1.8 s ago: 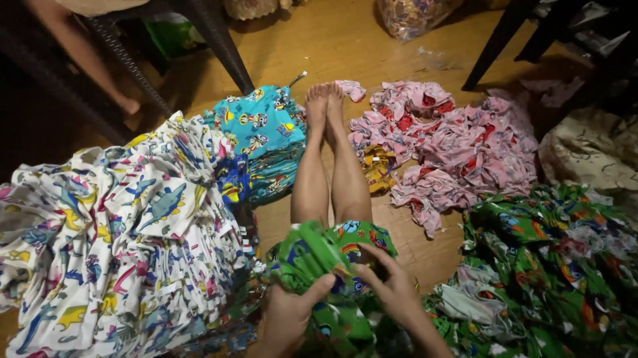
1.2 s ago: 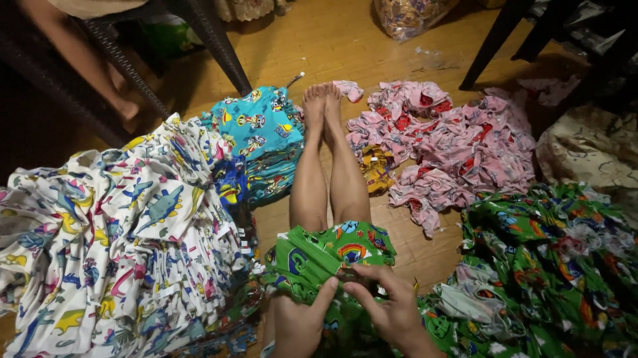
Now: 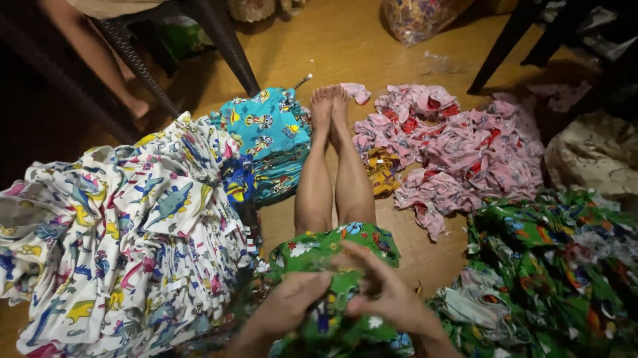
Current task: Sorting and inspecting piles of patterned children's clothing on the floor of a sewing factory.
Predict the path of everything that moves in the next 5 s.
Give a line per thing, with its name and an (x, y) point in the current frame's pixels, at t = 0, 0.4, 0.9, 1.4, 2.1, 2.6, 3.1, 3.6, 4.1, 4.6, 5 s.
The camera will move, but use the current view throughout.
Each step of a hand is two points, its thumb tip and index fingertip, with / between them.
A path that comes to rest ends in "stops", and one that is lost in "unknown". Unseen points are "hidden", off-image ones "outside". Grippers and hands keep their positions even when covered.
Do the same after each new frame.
green cartoon-print shirt: (327, 303) (328, 301) (323, 281) (321, 278) (346, 280) (347, 285) (343, 274) (350, 217) (335, 222) (356, 142) (375, 260)
left hand: (317, 278)/(326, 299) (298, 286)/(309, 263) (327, 291)/(319, 266) (335, 285)/(281, 236) (335, 301)/(335, 279) (315, 294)/(313, 285) (322, 296)/(321, 291) (308, 234)/(308, 212) (253, 198)/(260, 196) (209, 165)/(197, 139) (261, 200)/(263, 168)
right hand: (348, 308)/(345, 250) (361, 284)/(358, 270) (353, 287)/(354, 258) (355, 293)/(357, 271) (423, 252)/(422, 249) (402, 274)/(393, 265) (388, 250)/(383, 243) (416, 147)/(422, 142) (472, 159)/(463, 149) (575, 181)/(561, 185) (487, 177)/(482, 149)

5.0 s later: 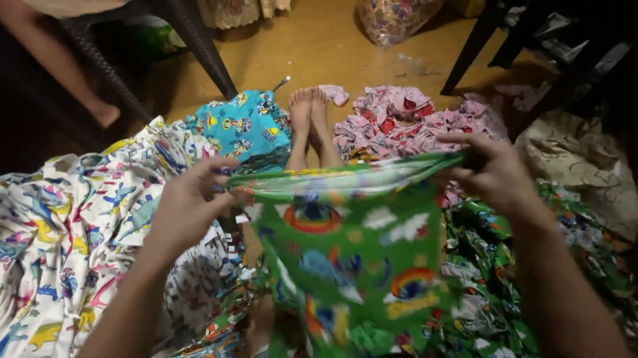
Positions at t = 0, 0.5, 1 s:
green cartoon-print shirt: (349, 254) (321, 269) (327, 293)
left hand: (235, 199)/(236, 166) (248, 335)/(258, 318) (288, 257)/(286, 243)
right hand: (451, 172)/(446, 145) (433, 306)/(415, 300) (359, 246)/(352, 229)

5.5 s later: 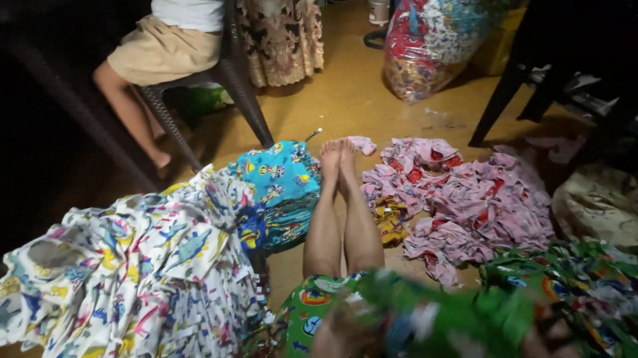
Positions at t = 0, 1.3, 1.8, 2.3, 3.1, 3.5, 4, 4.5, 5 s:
green cartoon-print shirt: (429, 318) (337, 307) (344, 344) (348, 326) (336, 335) (350, 333) (329, 330) stops
small dark thread snips: hidden hidden hidden hidden hidden (406, 313) (384, 325) (359, 337) (365, 336)
left hand: (278, 347)/(283, 339) (287, 344)/(290, 321) (302, 327)/(307, 321) (337, 308)/(336, 304) (321, 340)/(312, 325) outside/(343, 323) outside/(318, 337) (331, 340)/(306, 311) (335, 338)/(312, 310)
right hand: (473, 321)/(481, 279) (395, 293)/(393, 282) outside/(406, 354) (388, 332)/(386, 307) (354, 354)/(354, 333) (381, 323)/(380, 310) (364, 343)/(362, 301) (356, 357)/(357, 331) (360, 352)/(360, 332)

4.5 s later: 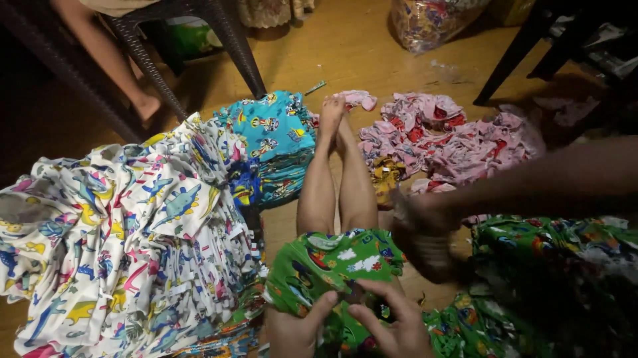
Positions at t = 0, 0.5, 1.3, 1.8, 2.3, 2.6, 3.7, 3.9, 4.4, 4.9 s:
green cartoon-print shirt: (324, 288) (324, 287) (325, 285) (349, 305) (343, 308) (344, 303) (333, 286) (326, 281) stops
small dark thread snips: (359, 294) (365, 293) (362, 292) (383, 279) (404, 266) (408, 264) (373, 271) (370, 281) (366, 289) (365, 290)
left hand: (331, 297)/(305, 268) (335, 295)/(311, 268) (334, 291)/(309, 268) (285, 321)/(294, 320) (280, 253)/(321, 291) (322, 308)/(322, 282) (331, 285)/(312, 272) (333, 286)/(317, 268) (337, 292)/(310, 273) (338, 293)/(309, 276)
right hand: (355, 313)/(357, 288) (359, 308)/(359, 289) (359, 303)/(361, 290) (445, 235)/(440, 232) (382, 280)/(382, 269) (386, 275)/(386, 274) (357, 282)/(365, 263) (362, 300)/(364, 267) (363, 307)/(366, 286) (363, 308)/(367, 287)

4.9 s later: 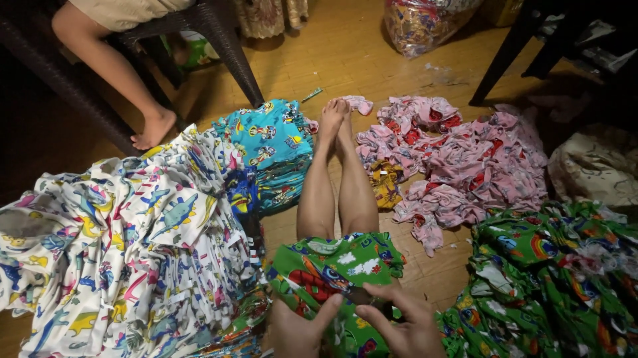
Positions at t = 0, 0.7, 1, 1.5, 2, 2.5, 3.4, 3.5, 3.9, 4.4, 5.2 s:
green cartoon-print shirt: (324, 288) (322, 290) (322, 290) (357, 296) (345, 292) (355, 292) (355, 291) (356, 290) (357, 290) (356, 290) (392, 217)
small dark thread snips: (363, 296) (364, 299) (366, 298) (406, 274) (436, 257) (404, 287) (403, 290) (404, 292) (397, 294) (392, 293) (496, 139)
left hand: (336, 300)/(308, 284) (338, 305)/(311, 283) (337, 305)/(307, 282) (352, 322)/(349, 298) (317, 289)/(313, 279) (365, 305)/(363, 305) (376, 296)/(381, 302) (373, 294)/(377, 297) (371, 289)/(373, 292) (371, 289)/(372, 294) (305, 215)/(306, 205)
right hand: (362, 314)/(365, 293) (362, 316)/(364, 294) (363, 315)/(364, 295) (406, 277)/(399, 269) (423, 256)/(418, 253) (399, 299)/(395, 283) (399, 301)/(401, 283) (398, 304)/(400, 284) (392, 306)/(389, 291) (390, 301)/(387, 295) (471, 160)/(471, 149)

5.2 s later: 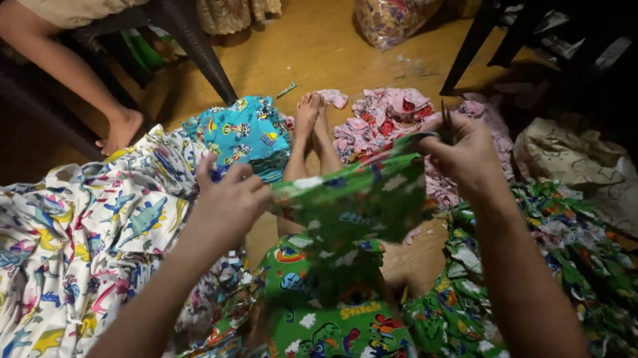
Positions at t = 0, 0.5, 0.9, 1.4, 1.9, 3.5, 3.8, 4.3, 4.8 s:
green cartoon-print shirt: (354, 204) (358, 115) (345, 232) (316, 257) (323, 298) (298, 251) stops
green cartoon-print shirt: hidden hidden hidden hidden hidden (456, 242) (328, 304) (321, 303) (319, 308)
small dark thread snips: (447, 124) (455, 132) (462, 138) hidden hidden hidden hidden (360, 265) (362, 264)
left hand: (269, 207)/(270, 197) (220, 154)/(212, 153) (236, 192)/(237, 173) (244, 334)/(252, 318) (273, 267)/(275, 259) (314, 301)/(323, 290) (337, 305)/(331, 280) (309, 296)/(315, 272) (309, 301)/(309, 288)
right hand: (425, 145)/(424, 135) (490, 156)/(474, 139) (450, 153)/(446, 150) (438, 294)/(421, 282) (368, 244)/(358, 237) (473, 215)/(464, 210) (361, 285)/(350, 277) (339, 283)/(336, 277) (339, 271)/(334, 276)

